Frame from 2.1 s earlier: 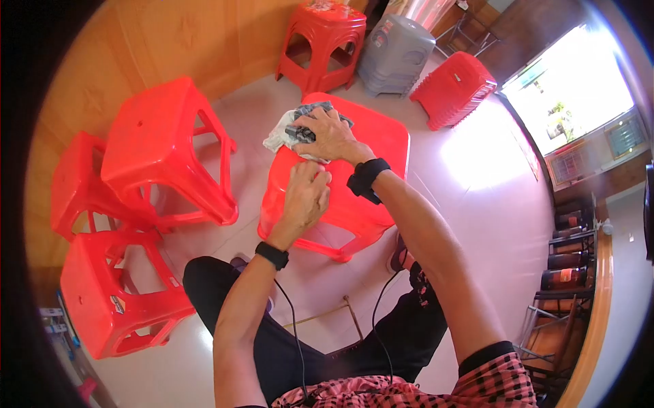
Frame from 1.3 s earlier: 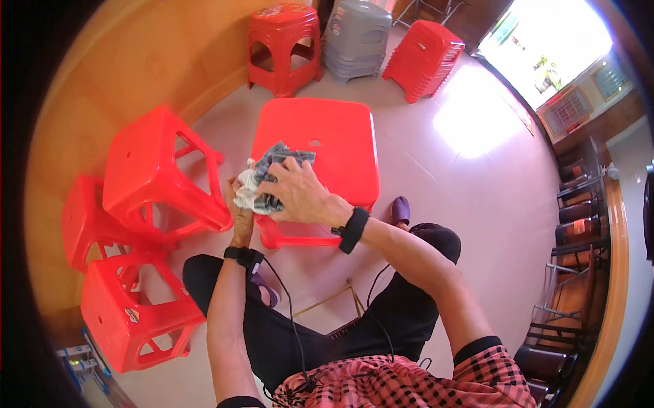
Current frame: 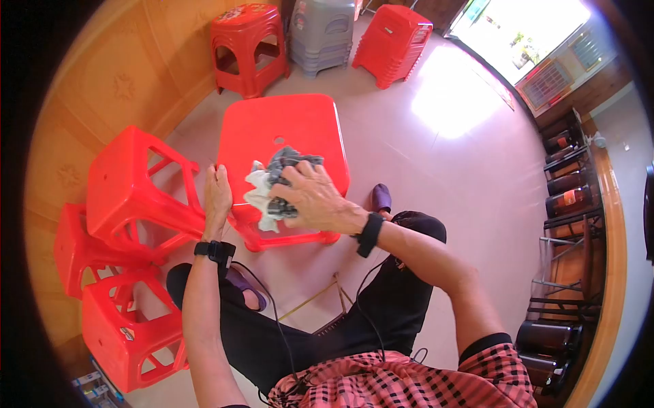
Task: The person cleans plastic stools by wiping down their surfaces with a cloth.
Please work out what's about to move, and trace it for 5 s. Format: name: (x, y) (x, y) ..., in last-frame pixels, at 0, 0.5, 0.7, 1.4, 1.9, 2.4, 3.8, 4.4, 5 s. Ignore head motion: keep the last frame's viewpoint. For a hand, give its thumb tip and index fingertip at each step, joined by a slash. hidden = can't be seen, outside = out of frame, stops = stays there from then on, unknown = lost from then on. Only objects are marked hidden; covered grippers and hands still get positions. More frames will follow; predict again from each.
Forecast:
gray striped cloth: (290, 178) (331, 116) (320, 96) (237, 127) (274, 185) (352, 231) (257, 215) (283, 220) (316, 237)
white printed cloth: (262, 192) (316, 122) (312, 110) (217, 148) (243, 198) (331, 220) hidden (262, 231) (306, 237)
right hand: (289, 213)/(278, 191) (320, 130)/(325, 106) (308, 107)/(319, 87) (232, 159)/(222, 141) (274, 225)/(265, 209) (337, 228)/(347, 213) (241, 241)/(237, 230) (281, 241)/(270, 231) (309, 239)/(317, 226)

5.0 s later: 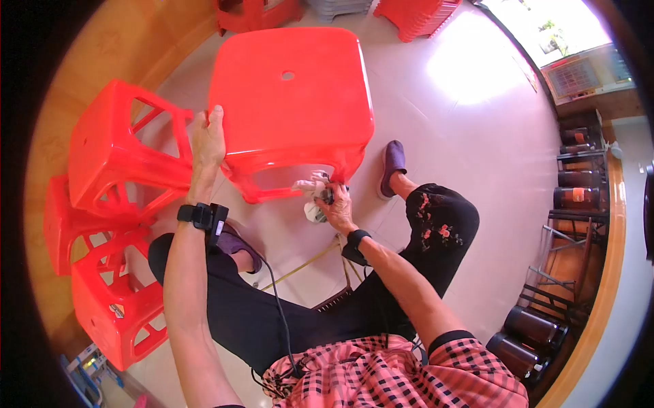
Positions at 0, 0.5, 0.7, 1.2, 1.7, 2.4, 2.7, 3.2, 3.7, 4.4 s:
red plastic stool: (290, 102) (290, 101) (291, 104) (289, 101) (289, 106) (291, 105) (291, 105) (286, 104) (274, 103) (273, 103)
gray striped cloth: (324, 196) (324, 209) (314, 211) (256, 218) (355, 189) (315, 236) (303, 239) (236, 169) (252, 186) (259, 193)
white printed cloth: (312, 196) (317, 195) (314, 193) (259, 199) (377, 181) (311, 205) (286, 211) (202, 164) (226, 186) hidden
left hand: (215, 102)/(216, 110) (213, 103)/(212, 110) (217, 103)/(215, 109) (216, 104)/(214, 107) (215, 102)/(213, 108) (299, 186)/(262, 147) (305, 226)/(287, 190) (223, 166)/(201, 152) (246, 186)/(220, 178) (245, 190)/(242, 192)
right hand: (316, 198)/(326, 184) (318, 198)/(329, 189) (313, 198)/(326, 190) (262, 198)/(263, 198) (370, 170)/(365, 172) (321, 209)/(319, 199) (311, 203)/(305, 192) (295, 80)/(303, 75) (284, 93)/(296, 79) (286, 90)/(298, 79)

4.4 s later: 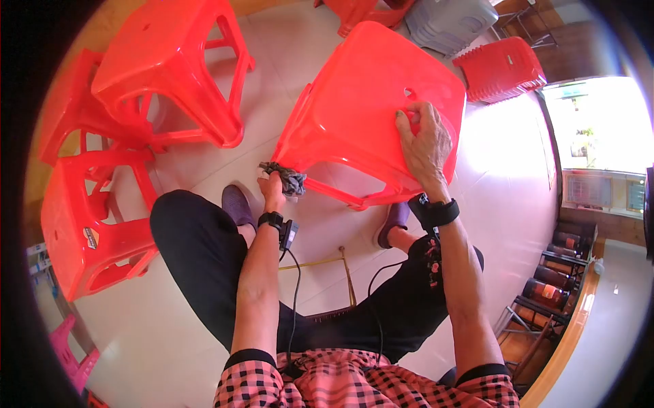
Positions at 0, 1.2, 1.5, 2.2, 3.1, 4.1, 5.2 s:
red plastic stool: (378, 114) (391, 131) (394, 135) (408, 139) (400, 140) (405, 144) (402, 138)
gray striped cloth: (286, 177) (285, 126) (319, 168) (357, 175) (309, 142) (329, 189) (350, 78)
white printed cloth: hidden (271, 112) (308, 146) (339, 141) (296, 122) (312, 184) (334, 69)
left hand: (275, 169)/(269, 168) (280, 125)/(276, 105) (312, 163)/(324, 143) (354, 164)/(353, 135) (304, 130)/(301, 116) (325, 192)/(319, 177) (339, 80)/(340, 61)

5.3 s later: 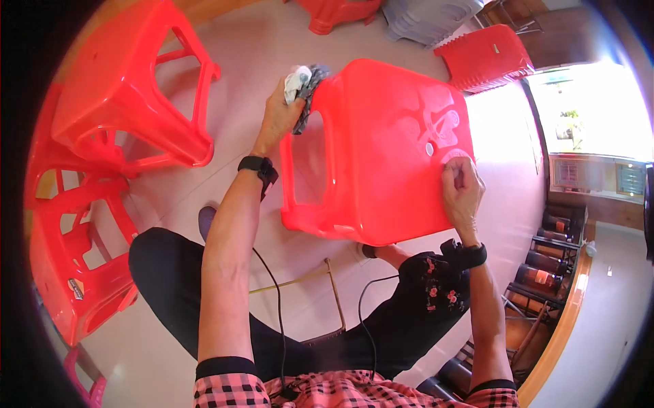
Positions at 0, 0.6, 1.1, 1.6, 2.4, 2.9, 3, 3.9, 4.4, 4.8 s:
red plastic stool: (383, 151) (388, 153) (388, 151) (395, 162) (408, 165) (412, 169) (412, 169) (417, 171) stops
gray striped cloth: (310, 94) (284, 127) (284, 171) (281, 210) (364, 296) (411, 212) (411, 212) (389, 202) (399, 201) (399, 201)
white printed cloth: (296, 83) (274, 122) (284, 184) (304, 205) (362, 263) (410, 117) (405, 116) (405, 116) (408, 115) (425, 104)
left hand: (302, 96)/(300, 73) (282, 127)/(277, 121) (285, 193)/(283, 183) (291, 223)/(289, 219) (372, 296)/(384, 277) (420, 163)/(430, 117) (414, 179)/(431, 141) (376, 155)/(380, 129) (379, 137)/(382, 116) (405, 98)/(391, 81)
right hand: (450, 165)/(452, 168) (448, 165)/(451, 167) (447, 162)/(452, 164) (447, 159)/(453, 162) (452, 162)/(457, 162) (456, 160)/(459, 162) (456, 161)/(459, 162) (421, 195)/(435, 172) (429, 139)/(428, 141) (461, 119)/(454, 117)

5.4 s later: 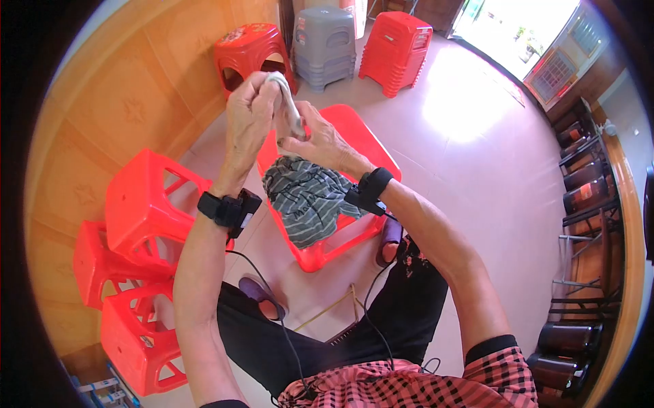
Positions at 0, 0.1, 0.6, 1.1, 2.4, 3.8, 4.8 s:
gray striped cloth: (310, 197) (310, 197) (310, 197) (310, 197) (291, 204) (274, 146) (315, 115)
white printed cloth: (285, 107) (279, 105) (280, 109) (301, 81) (331, 141) (289, 163) (306, 138)
left hand: (270, 80)/(282, 81) (258, 64)/(270, 65) (252, 63)/(266, 63) (247, 70)/(257, 71) (282, 199)/(279, 185) (314, 218)/(311, 196) (309, 221)/(307, 205)
right hand: (284, 138)/(290, 104) (284, 128)/(287, 99) (297, 120)/(292, 128) (336, 59)/(339, 64) (302, 201)/(303, 181) (274, 162)/(263, 144) (324, 123)/(322, 107)

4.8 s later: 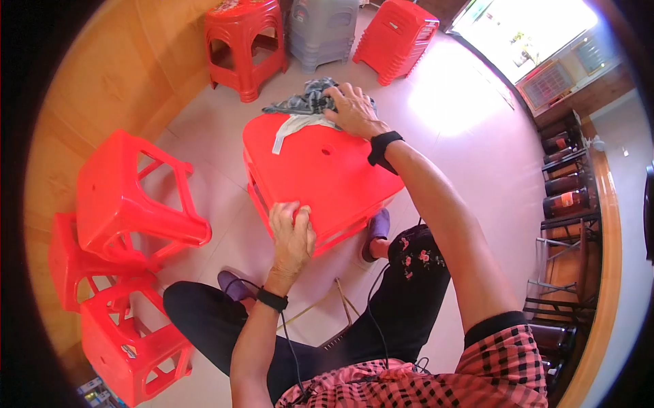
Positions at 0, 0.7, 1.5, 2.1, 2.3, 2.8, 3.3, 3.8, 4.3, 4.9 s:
red plastic stool: (320, 168) (326, 181) (325, 169) (335, 168) (337, 167) (330, 172) (331, 166) (327, 161) (326, 161) (333, 156)
gray striped cloth: (317, 100) (320, 201) (403, 187) (328, 239) (316, 259) (385, 216) (377, 214) (348, 242) (301, 267) (348, 256)
white printed cloth: (302, 124) (334, 169) (379, 198) (290, 244) (289, 271) (353, 224) (355, 223) (334, 253) (289, 271) (312, 253)
left hand: (307, 222)/(306, 205) (281, 209)/(286, 203) (315, 187)/(311, 174) (317, 187)/(315, 173) (317, 185)/(314, 172) (315, 187)/(311, 173) (317, 183)/(314, 169) (319, 183)/(313, 168) (319, 178)/(315, 165) (316, 170)/(313, 163)
right hand: (326, 110)/(326, 92) (326, 217)/(334, 193) (395, 194)/(400, 194) (301, 247)/(320, 232) (304, 254)/(315, 245) (389, 203)/(390, 199) (381, 200)/(387, 203) (350, 227)/(354, 232) (302, 246)/(296, 251) (342, 218)/(330, 226)

